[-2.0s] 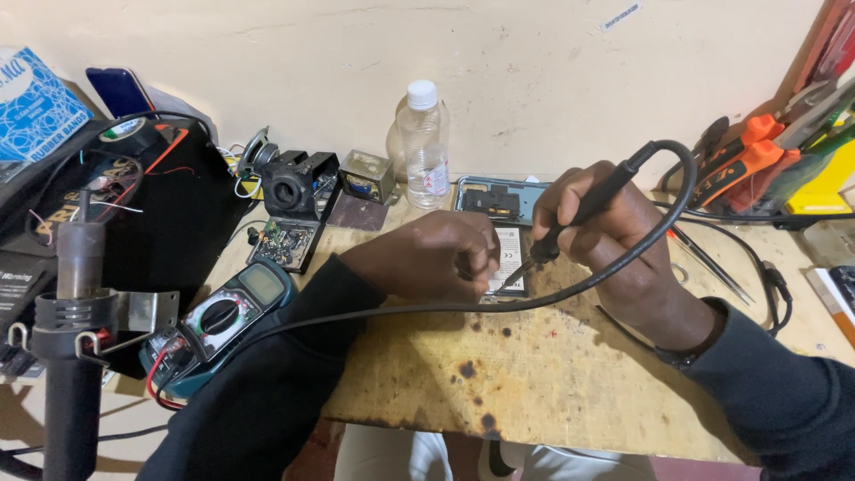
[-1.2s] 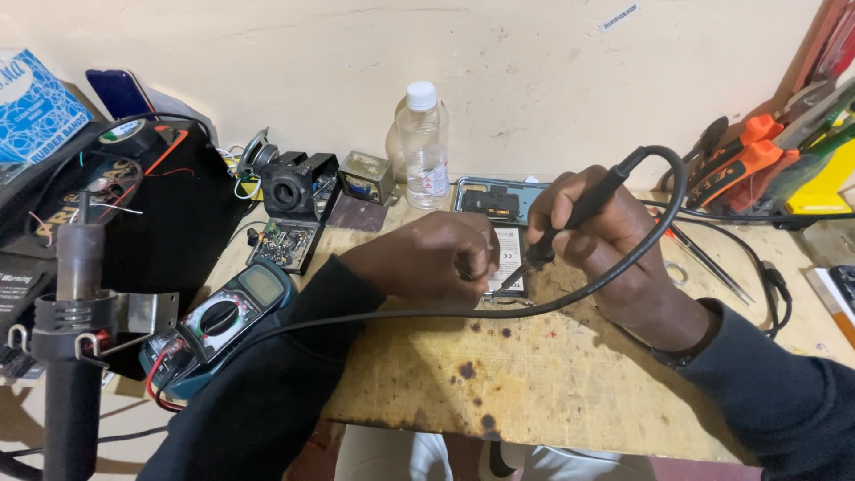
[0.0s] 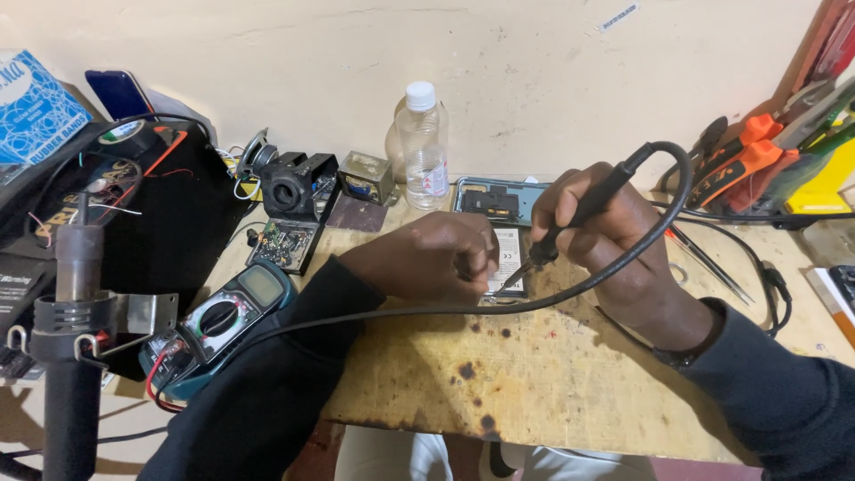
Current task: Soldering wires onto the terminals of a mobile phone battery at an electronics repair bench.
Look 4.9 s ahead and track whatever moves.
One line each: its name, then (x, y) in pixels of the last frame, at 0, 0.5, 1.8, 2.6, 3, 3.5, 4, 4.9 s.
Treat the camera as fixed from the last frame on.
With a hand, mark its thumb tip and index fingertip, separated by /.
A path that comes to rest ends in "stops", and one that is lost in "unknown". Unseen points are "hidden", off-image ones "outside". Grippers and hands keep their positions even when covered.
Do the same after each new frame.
black soldering iron: (583, 211) (581, 216) (577, 225) (576, 227) (578, 223) stops
left hand: (485, 284)/(458, 284) (482, 283)/(456, 288) (483, 294)/(474, 297) (484, 293)/(473, 293) (484, 295)/(475, 298) (484, 290)/(465, 289) stops
right hand: (565, 231)/(558, 220) (560, 241)/(561, 229) (564, 256)/(555, 241) (563, 256)/(554, 242) (564, 254)/(557, 237) (571, 244)/(563, 232) (564, 239)/(561, 230) (563, 239)/(560, 230)

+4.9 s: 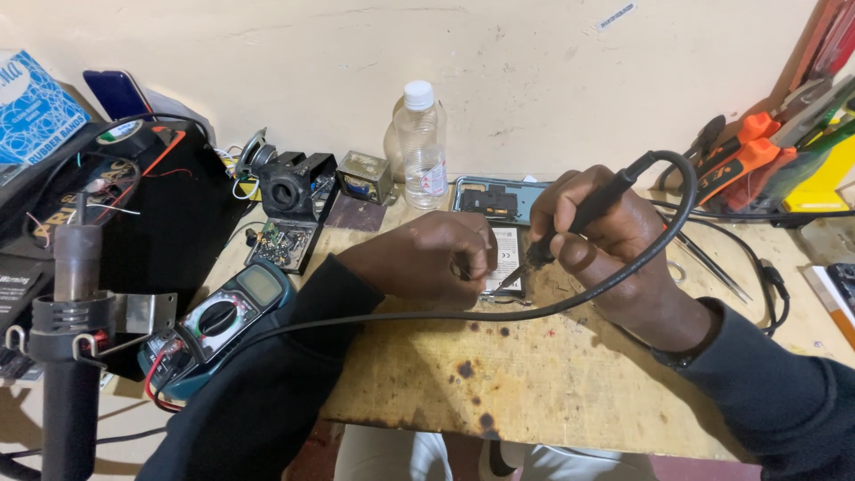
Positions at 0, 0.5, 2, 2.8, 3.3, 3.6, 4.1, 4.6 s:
left hand: (483, 289)/(460, 288) (486, 287)/(464, 288) (490, 280)/(472, 280) (489, 280)/(472, 279) (488, 284)/(464, 282) (487, 282)/(463, 281) (485, 284)/(475, 283) (486, 289)/(478, 292)

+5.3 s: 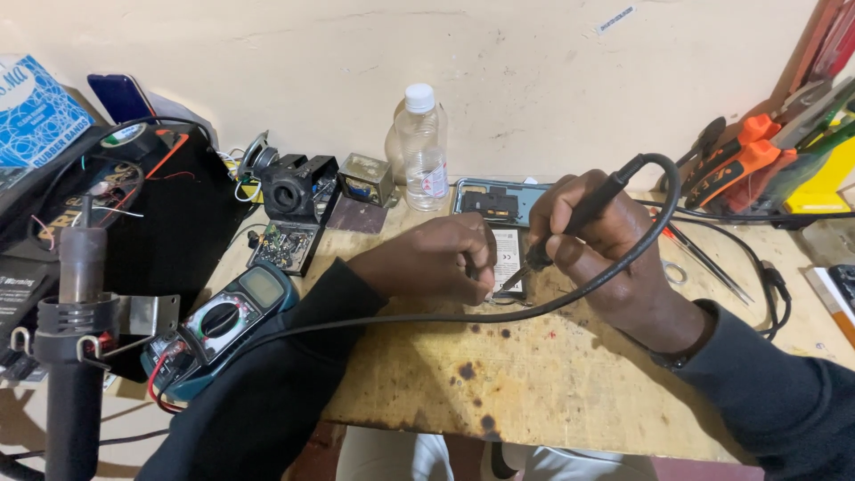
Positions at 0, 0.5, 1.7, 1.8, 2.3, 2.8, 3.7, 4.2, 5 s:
black soldering iron: (574, 219) (576, 219) (576, 219) (576, 219) (580, 229) (580, 229) (604, 215) (613, 201) (394, 167)
left hand: (487, 290)/(466, 282) (487, 296)/(467, 281) (485, 294)/(463, 283) (484, 293)/(464, 281) (488, 298)/(474, 288) (490, 296)/(473, 286) (486, 290)/(466, 283) (480, 273)/(475, 290) (496, 301)/(484, 290)
right hand: (553, 237)/(555, 227) (550, 239)/(556, 230) (550, 237)/(558, 228) (551, 237)/(558, 228) (555, 249)/(557, 239) (553, 248)/(557, 239) (575, 219)/(589, 210) (590, 196)/(605, 185) (372, 179)/(379, 172)

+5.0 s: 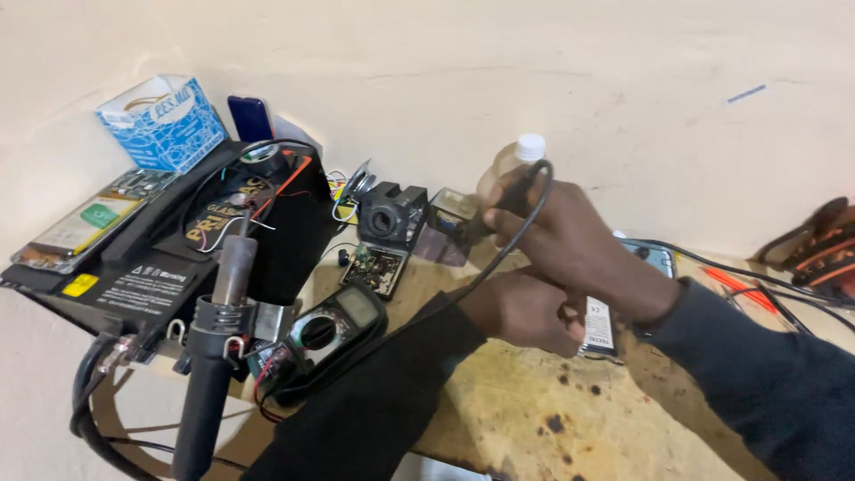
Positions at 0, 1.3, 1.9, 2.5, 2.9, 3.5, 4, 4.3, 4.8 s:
black soldering iron: (505, 204) (732, 250) (725, 249) (717, 252) stops
left hand: (580, 346)/(565, 333) (552, 329)/(555, 315) (568, 297)/(559, 317) (572, 331)/(567, 334) (545, 352)/(543, 352) (563, 344)/(552, 347) (569, 311)/(570, 326) (583, 315)/(572, 324) (601, 330)/(582, 331)
right hand: (484, 214)/(487, 207) (721, 229)/(733, 223) (707, 223)/(719, 221) (696, 229)/(706, 225) (690, 231)/(700, 231) stops

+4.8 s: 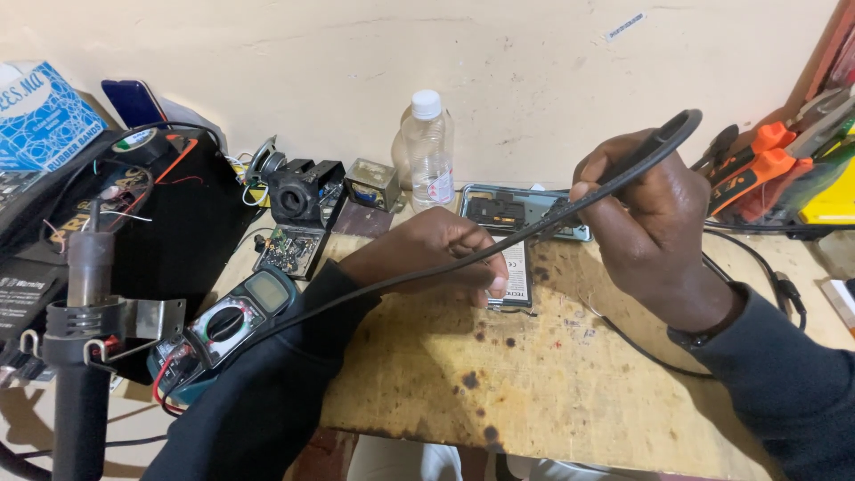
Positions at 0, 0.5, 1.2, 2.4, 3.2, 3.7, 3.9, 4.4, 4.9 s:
black soldering iron: (601, 192) (598, 194) (598, 192) (598, 189) (588, 197) (585, 197) (582, 197) (593, 188) (539, 116)
left hand: (509, 285)/(499, 289) (507, 277)/(499, 289) (486, 248)/(481, 262) (478, 311)/(469, 324) (489, 325)/(480, 338) (488, 328)/(481, 339) (502, 324)/(482, 338) (494, 281)/(495, 284) (509, 284)/(483, 282)
right hand: (578, 179)/(586, 176) (576, 180)/(584, 180) (579, 175)/(587, 181) (569, 186)/(574, 195) (549, 206)/(557, 210) (549, 207)/(557, 215) (550, 207)/(555, 212) (558, 195)/(563, 202) (514, 123)/(528, 120)

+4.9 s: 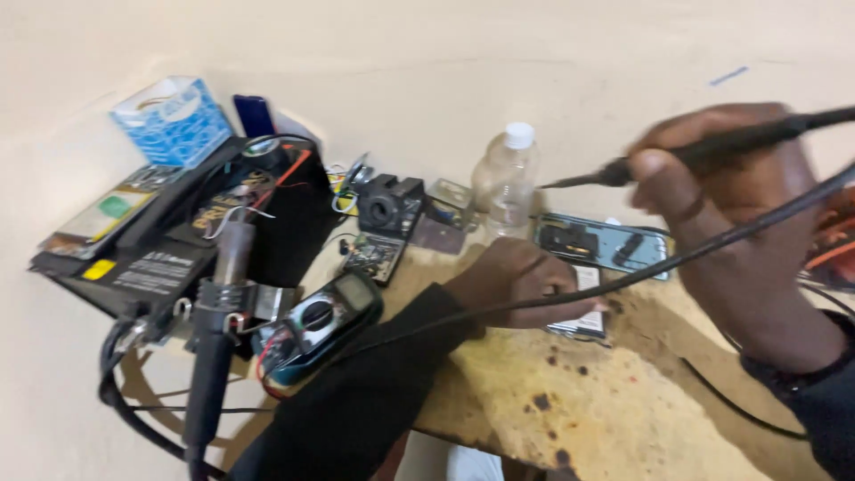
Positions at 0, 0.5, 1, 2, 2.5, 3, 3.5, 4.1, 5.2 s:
black soldering iron: (695, 152) (367, 183) (326, 203) (354, 224) stops
phone battery with white label: (581, 302) (581, 302) (571, 297) (550, 288) (564, 269) (594, 224) (591, 244) (589, 255) (578, 265)
left hand: (595, 305)/(562, 300) (556, 269)/(551, 267) (517, 251)/(510, 253) (534, 225)/(501, 248) (528, 197)/(516, 228) (638, 204)/(625, 216) (634, 220)/(629, 211) (629, 234)/(625, 237) (604, 251)/(605, 259)
right hand: (638, 153)/(648, 151) (355, 171)/(372, 161) (353, 212)/(334, 207) (570, 296)/(502, 273) (579, 271)/(569, 254) (608, 223)/(602, 218) (636, 205)/(633, 189) (628, 207)/(613, 205) (621, 227)/(607, 219)

